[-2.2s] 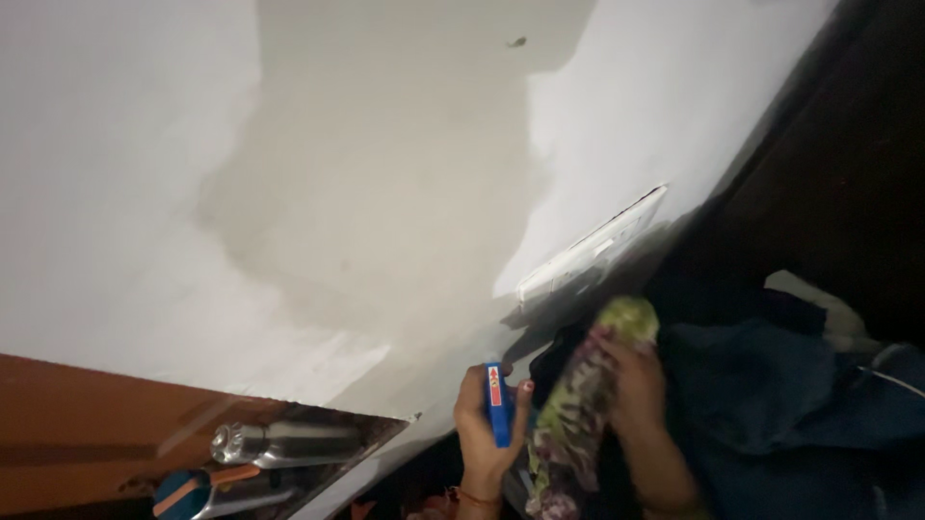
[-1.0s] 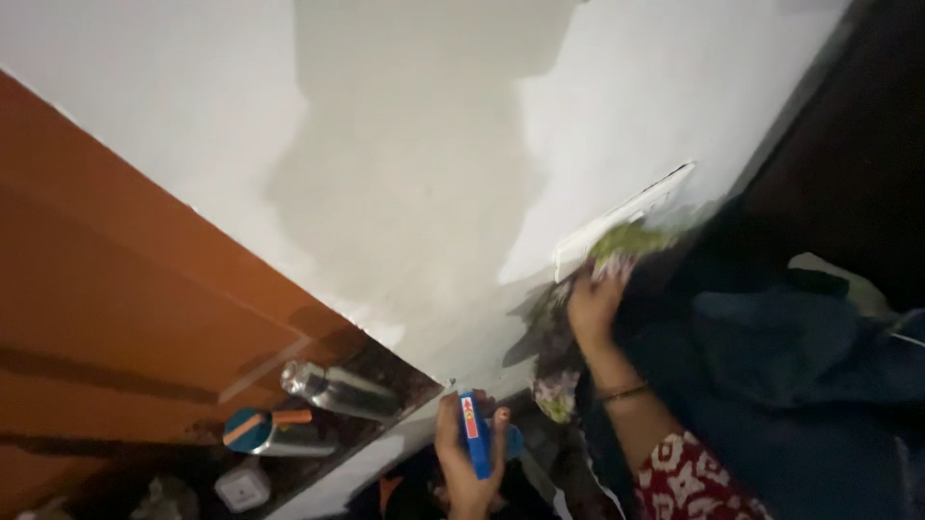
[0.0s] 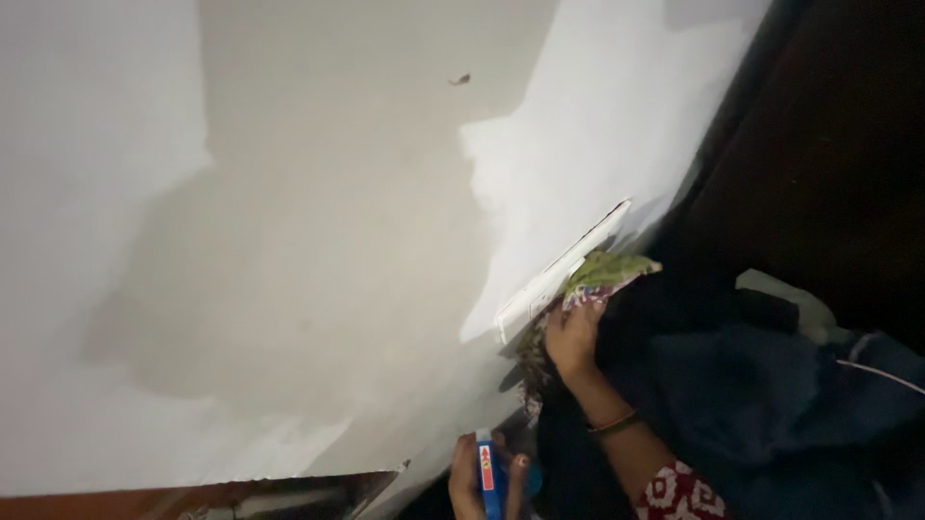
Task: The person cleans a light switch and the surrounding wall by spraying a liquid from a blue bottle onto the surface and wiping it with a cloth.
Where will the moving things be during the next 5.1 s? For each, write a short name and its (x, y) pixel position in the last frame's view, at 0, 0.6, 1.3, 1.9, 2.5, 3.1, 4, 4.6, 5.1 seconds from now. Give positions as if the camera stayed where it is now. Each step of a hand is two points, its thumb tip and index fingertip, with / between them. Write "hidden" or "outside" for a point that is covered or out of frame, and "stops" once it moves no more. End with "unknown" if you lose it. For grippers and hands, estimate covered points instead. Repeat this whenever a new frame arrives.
blue spray bottle: (493, 477) (506, 466) (518, 474) (492, 509) (482, 466) (500, 418) outside (486, 478) (511, 456)
green and purple floral cloth: (585, 292) (587, 292) (598, 278) (558, 312) (596, 279) (591, 261) (578, 271) (594, 270) (600, 283)
left hand: (518, 458)/(482, 438) (536, 445)/(506, 422) (545, 450)/(521, 426) (514, 481)/(494, 470) (506, 434)/(484, 422) (521, 415)/(498, 374) (476, 493)/(459, 471) (503, 458)/(488, 438) (528, 444)/(518, 426)
right hand: (557, 307)/(574, 288) (568, 307)/(573, 286) (577, 299)/(581, 284) (528, 328)/(544, 315) (567, 295)/(587, 268) (567, 264)/(575, 253) (558, 278)/(575, 257) (563, 284)/(569, 280) (577, 297)/(586, 272)

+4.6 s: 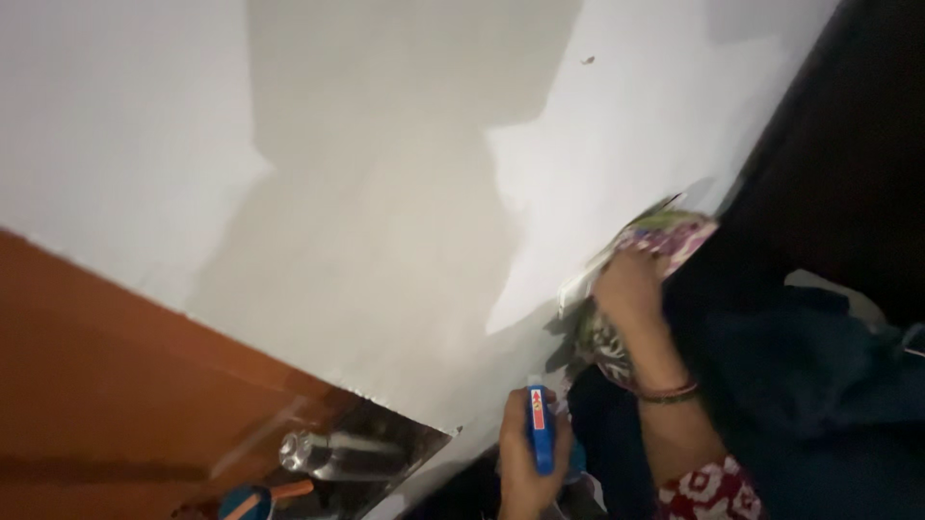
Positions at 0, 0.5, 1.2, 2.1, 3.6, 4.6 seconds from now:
blue spray bottle: (545, 433) (565, 420) (565, 457) (543, 503) (524, 457) (541, 465)
green and purple floral cloth: (643, 260) (647, 275) (594, 312) (570, 323) (614, 267) (667, 236)
left hand: (560, 416)/(547, 398) (581, 410)/(571, 394) (580, 438)/(564, 416) (560, 481)/(544, 459) (539, 436)/(530, 418) (555, 439)/(548, 425)
right hand: (612, 272)/(617, 270) (623, 288)/(634, 264) (595, 305)/(606, 293) (559, 328)/(560, 318) (587, 286)/(605, 264) (655, 235)/(664, 225)

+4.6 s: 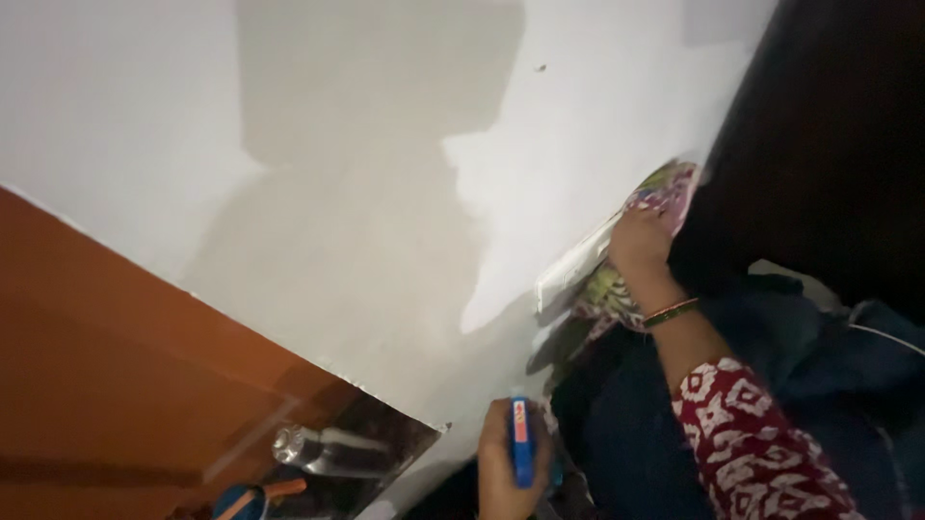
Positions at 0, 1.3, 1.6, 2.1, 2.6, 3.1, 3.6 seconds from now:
blue spray bottle: (523, 445) (485, 486) (489, 474) (503, 456) (504, 483) outside outside
green and purple floral cloth: (639, 231) (547, 358) (585, 296) (622, 270) (601, 286) (584, 443) hidden
left hand: (536, 420)/(529, 407) (501, 468)/(485, 448) (502, 453)/(489, 435) (499, 424)/(509, 421) (517, 466)/(504, 443) outside outside
right hand: (627, 231)/(636, 221) (551, 357)/(554, 346) (596, 284)/(592, 278) (609, 260)/(606, 250) (588, 282)/(577, 286) (660, 431)/(602, 415) unknown

